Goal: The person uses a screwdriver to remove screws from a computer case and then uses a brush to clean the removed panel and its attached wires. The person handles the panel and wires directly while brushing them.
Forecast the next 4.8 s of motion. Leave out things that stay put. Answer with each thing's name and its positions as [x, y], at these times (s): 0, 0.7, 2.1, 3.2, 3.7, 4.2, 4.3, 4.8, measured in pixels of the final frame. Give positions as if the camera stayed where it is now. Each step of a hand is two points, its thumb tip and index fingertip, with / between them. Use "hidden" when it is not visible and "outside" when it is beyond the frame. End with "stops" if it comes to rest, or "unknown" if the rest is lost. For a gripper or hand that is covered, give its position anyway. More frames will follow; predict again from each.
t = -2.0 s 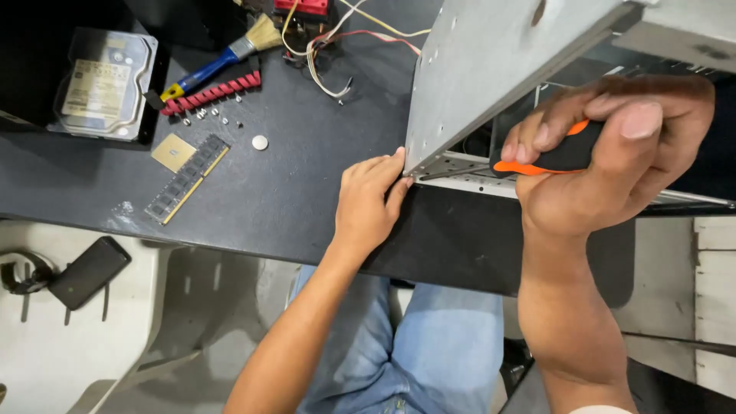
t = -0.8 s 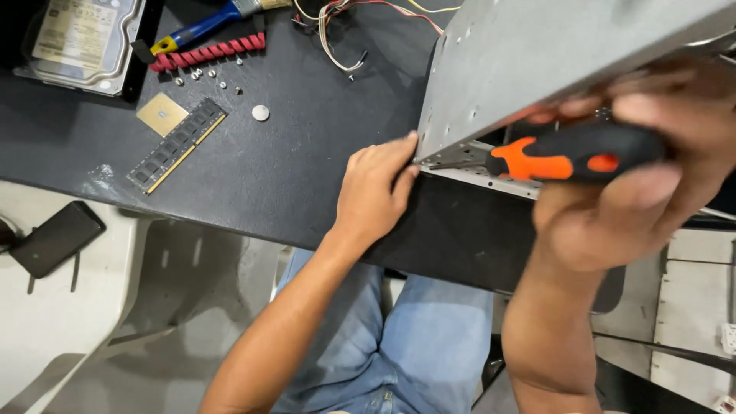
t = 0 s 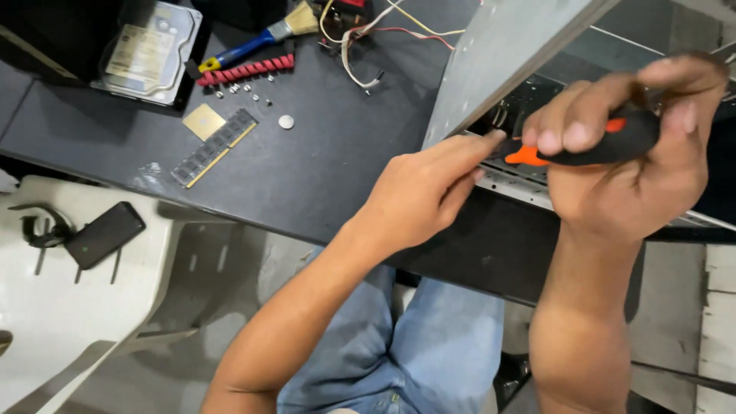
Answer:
orange and black screwdriver: [575, 144] [568, 137] [577, 129] [571, 95] [603, 71] [594, 45] [563, 48] [545, 40]
left hand: [473, 172]/[500, 137] [478, 166]/[503, 136] [470, 170]/[488, 147] [435, 156]/[426, 157] [439, 155]/[424, 134] [428, 156]/[416, 142] [427, 154]/[419, 136] [423, 151]/[415, 143]
right hand: [684, 111]/[645, 82] [653, 121]/[623, 80] [677, 75]/[631, 62] [597, 121]/[583, 82] [647, 108]/[565, 70] [568, 110]/[601, 23] [554, 84]/[559, 26] [552, 66]/[521, 21]

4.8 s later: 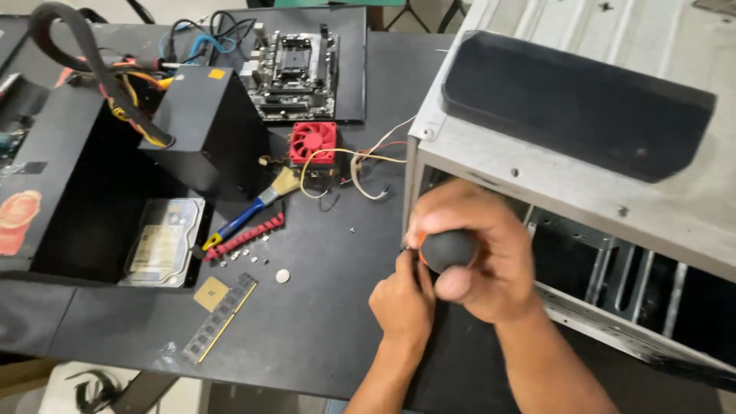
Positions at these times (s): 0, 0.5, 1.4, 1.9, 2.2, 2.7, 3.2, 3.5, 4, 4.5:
orange and black screwdriver: [446, 250] [531, 365] [510, 272] [524, 273] [535, 280] [703, 396] outside outside outside outside
left hand: [418, 264]/[408, 256] [420, 255]/[412, 259] [410, 251]/[412, 244] [402, 244]/[390, 251] [293, 251]/[289, 256] [302, 264]/[310, 263] [686, 326]/[620, 326] [685, 319]/[616, 326] [688, 320]/[621, 323] [692, 319]/[623, 325]
right hand: [452, 284]/[426, 226] [576, 389]/[485, 308] [490, 270]/[497, 249] [498, 273]/[507, 253] [502, 272]/[515, 259] [734, 328]/[708, 338] outside outside outside outside

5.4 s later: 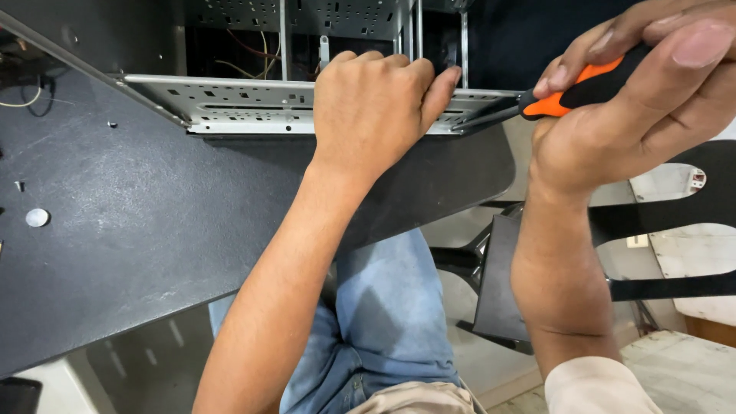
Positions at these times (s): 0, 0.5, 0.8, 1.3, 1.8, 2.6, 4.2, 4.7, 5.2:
orange and black screwdriver: [569, 94] [538, 104] [567, 105] [511, 198] [525, 196] [534, 192] [521, 135] [515, 168] [516, 174]
left hand: [453, 69]/[409, 101] [452, 73]/[408, 104] [450, 73]/[405, 110] [429, 120]/[389, 145] [468, 191]/[502, 177] [477, 196]/[470, 184] [479, 193]/[478, 174] [476, 196]/[480, 172] [483, 189]/[473, 166]
right hand: [701, 40]/[644, 55] [597, 71]/[618, 12] [643, 98]/[631, 25] [557, 189]/[489, 160] [534, 207]/[498, 151] [526, 231]/[572, 161] [561, 126]/[541, 110] [562, 181]/[521, 180] [534, 183]/[533, 139]

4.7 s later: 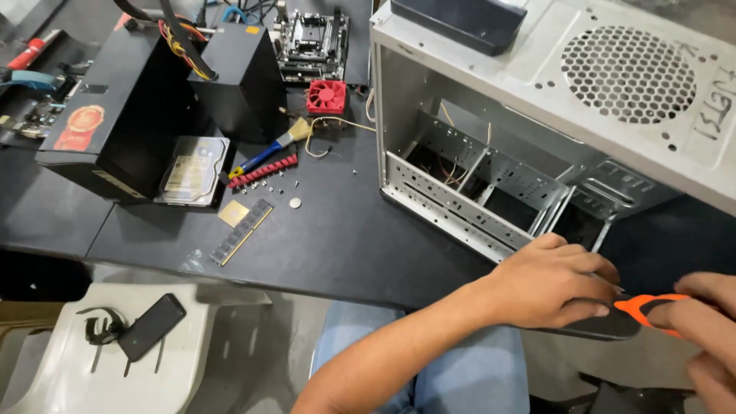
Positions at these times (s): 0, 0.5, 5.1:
orange and black screwdriver: [650, 310] [651, 305] [613, 375]
left hand: [606, 317]/[614, 301] [615, 313]/[608, 293] [379, 210]/[351, 169]
right hand: [698, 339]/[654, 323] [668, 316]/[673, 284] [631, 340]/[599, 313]

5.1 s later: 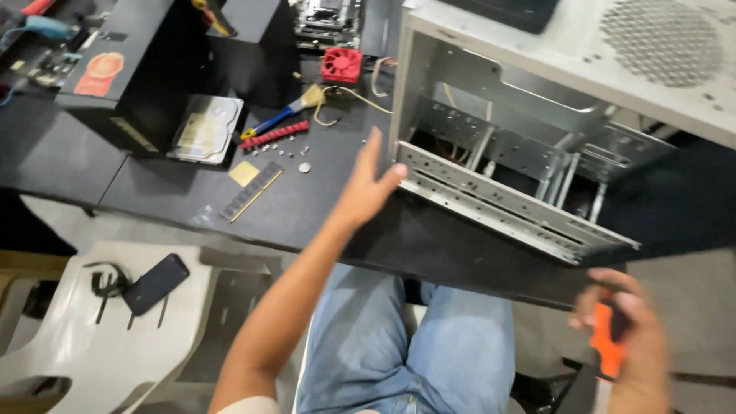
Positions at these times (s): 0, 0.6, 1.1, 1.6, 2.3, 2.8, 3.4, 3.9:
orange and black screwdriver: [607, 336] [586, 365] [589, 369] [555, 400] [584, 360] [562, 360] [502, 379] [581, 374]
grey metal computer case: [563, 121] [625, 208] [572, 227] [564, 225] [577, 205] [593, 172] stops
bundle of thin coloured wires: [351, 98] [411, 192] [423, 185] [470, 159] [508, 264] [489, 294] stops
left hand: [399, 171]/[372, 133] [403, 219]/[375, 174] [402, 198]/[389, 183] [427, 139]/[433, 136] [494, 316]/[486, 309] [434, 355]/[426, 299] [321, 188]/[314, 197] [421, 176]/[418, 131]
right hand: [627, 304]/[599, 280] [599, 321]/[588, 315] [596, 328]/[583, 332] [563, 355]/[550, 330] [616, 321]/[593, 341] [582, 313]/[570, 308] [492, 332]/[480, 337] [608, 340]/[559, 331]

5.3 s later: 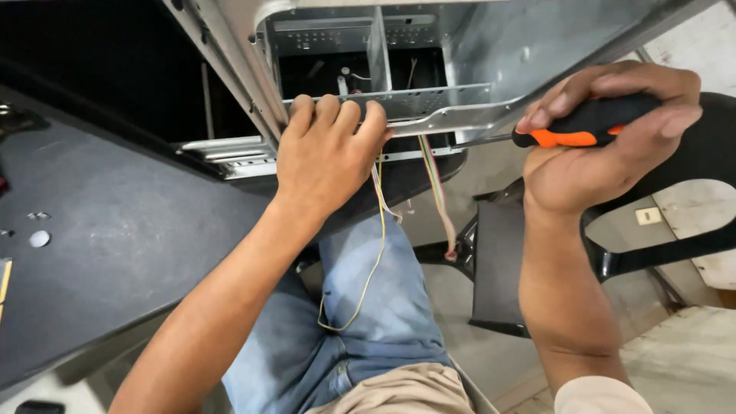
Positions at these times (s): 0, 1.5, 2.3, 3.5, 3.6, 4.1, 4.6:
orange and black screwdriver: [569, 127] [531, 118] [543, 124] [530, 105] [535, 93] [524, 107] [525, 113]
left hand: [391, 119]/[366, 113] [392, 118]/[363, 120] [436, 178]/[444, 161] [444, 164]/[464, 143] [447, 160]/[464, 146] [448, 161]/[462, 152] [441, 168]/[459, 154]
right hand: [679, 123]/[607, 86] [607, 97]/[593, 77] [598, 141]/[617, 103] [579, 108]/[600, 89] [574, 93]/[600, 74] [563, 120]/[585, 96] [548, 123]/[577, 113]

